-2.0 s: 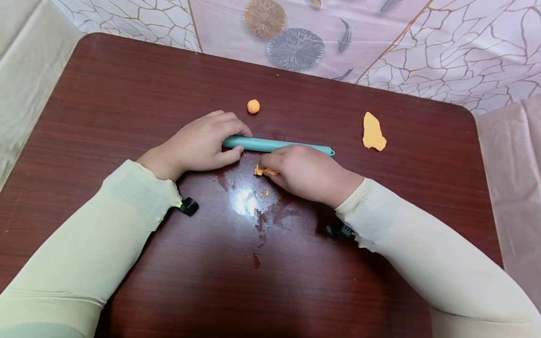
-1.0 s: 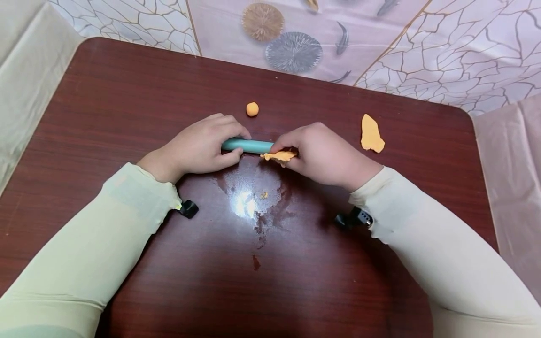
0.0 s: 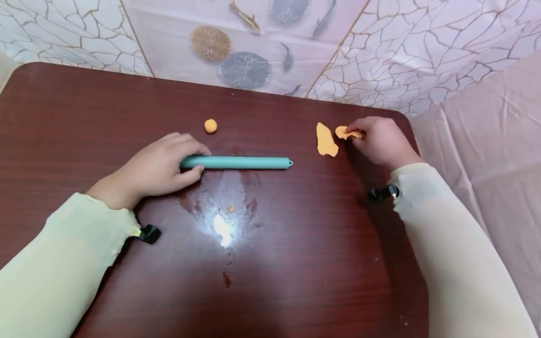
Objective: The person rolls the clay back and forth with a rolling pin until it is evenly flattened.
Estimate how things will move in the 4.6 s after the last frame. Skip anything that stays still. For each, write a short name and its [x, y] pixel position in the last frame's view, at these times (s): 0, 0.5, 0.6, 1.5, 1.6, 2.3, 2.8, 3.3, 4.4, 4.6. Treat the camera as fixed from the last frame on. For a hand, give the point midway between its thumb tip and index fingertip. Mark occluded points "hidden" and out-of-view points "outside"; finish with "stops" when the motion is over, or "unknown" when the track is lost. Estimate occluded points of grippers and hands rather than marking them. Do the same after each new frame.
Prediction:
flat orange clay piece: [349, 132] [345, 142] stops
orange clay lump: [211, 126] [211, 126] [211, 126] [211, 126] [211, 126] [210, 127] [213, 127] [232, 167] [228, 211] [228, 210]
right hand: [356, 134] [353, 152] [349, 156] [322, 129] [296, 128] [215, 126] [223, 127] [237, 170] [236, 217] [232, 214]

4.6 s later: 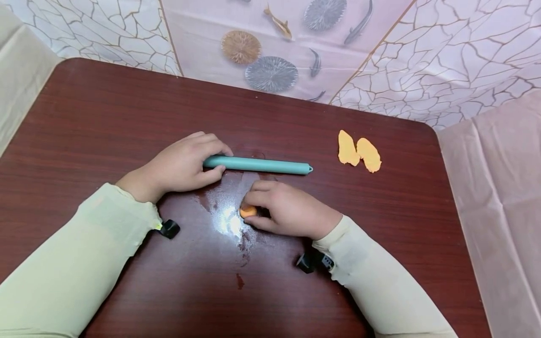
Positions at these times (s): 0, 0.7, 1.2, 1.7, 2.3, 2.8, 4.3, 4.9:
teal rolling pin: [251, 165] [252, 164] [252, 164] [252, 164] [251, 165] [253, 171] [247, 206] [247, 196]
orange clay lump: [248, 211] [250, 199] [247, 205] [248, 202] stops
left hand: [233, 163] [233, 163] [233, 163] [233, 163] [236, 165] [231, 171] [239, 170] [240, 153]
right hand: [251, 216] [254, 203] [252, 208] [250, 204] [261, 179] [280, 174] [272, 175] [273, 158]

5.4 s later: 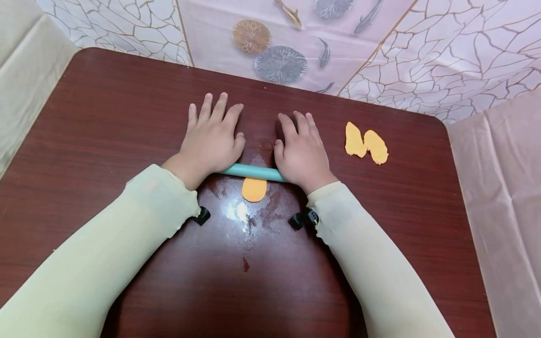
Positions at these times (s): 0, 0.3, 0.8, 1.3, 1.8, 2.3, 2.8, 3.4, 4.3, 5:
teal rolling pin: [253, 172] [253, 168] [253, 167] [252, 175] [253, 190] [253, 196] [253, 190] [253, 179] [253, 169] [253, 184]
left hand: [247, 119] [247, 113] [248, 113] [252, 129] [254, 151] unknown
right hand: [286, 128] [286, 122] [284, 119] [281, 134] [278, 158] [277, 169] [282, 156] [287, 139] [287, 121] [282, 146]

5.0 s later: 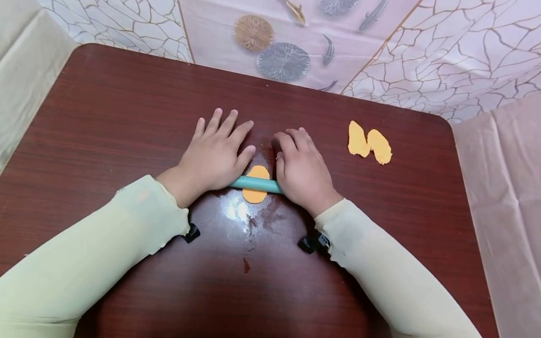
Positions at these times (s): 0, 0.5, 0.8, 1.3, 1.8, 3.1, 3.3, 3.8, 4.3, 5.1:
right hand: [284, 145] [280, 163] [281, 161] [289, 143] [291, 130] [290, 135] [288, 142] [281, 163] [285, 153] [290, 129]

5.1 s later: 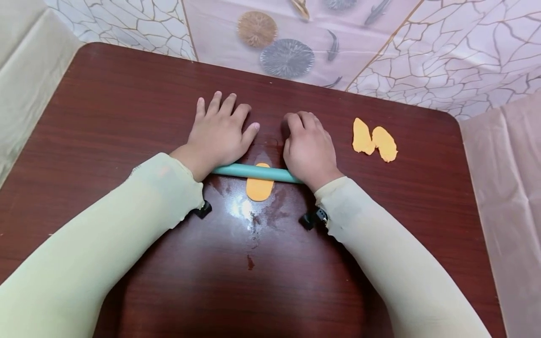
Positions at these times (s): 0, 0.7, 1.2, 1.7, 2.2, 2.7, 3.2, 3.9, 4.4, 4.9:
teal rolling pin: [257, 173] [260, 185] [257, 192] [259, 181] [258, 166] [257, 169] [259, 185] [259, 180] [259, 171] [259, 172]
left hand: [260, 116] [264, 148] [268, 174] [265, 145] [259, 113] [261, 121] [263, 155] [262, 146] [267, 146] [255, 173]
right hand: [294, 127] [284, 146] [273, 174] [285, 144] [293, 117] [290, 126] [283, 155] [285, 148] [290, 131] [276, 165]

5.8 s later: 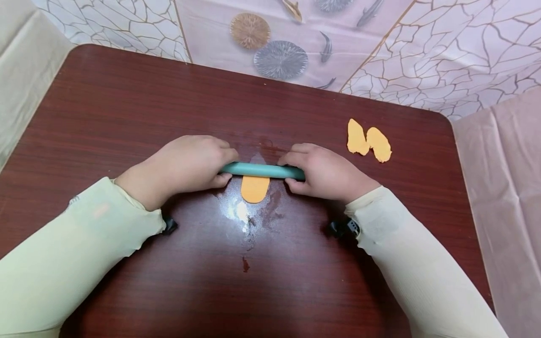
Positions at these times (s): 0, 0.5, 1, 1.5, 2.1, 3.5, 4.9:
teal rolling pin: [255, 170] [255, 168] [256, 161] [257, 148] stops
left hand: [234, 172] [232, 169] [235, 161] [238, 147] stops
right hand: [289, 174] [290, 171] [292, 166] [293, 155] [292, 154] [255, 198] [259, 194]

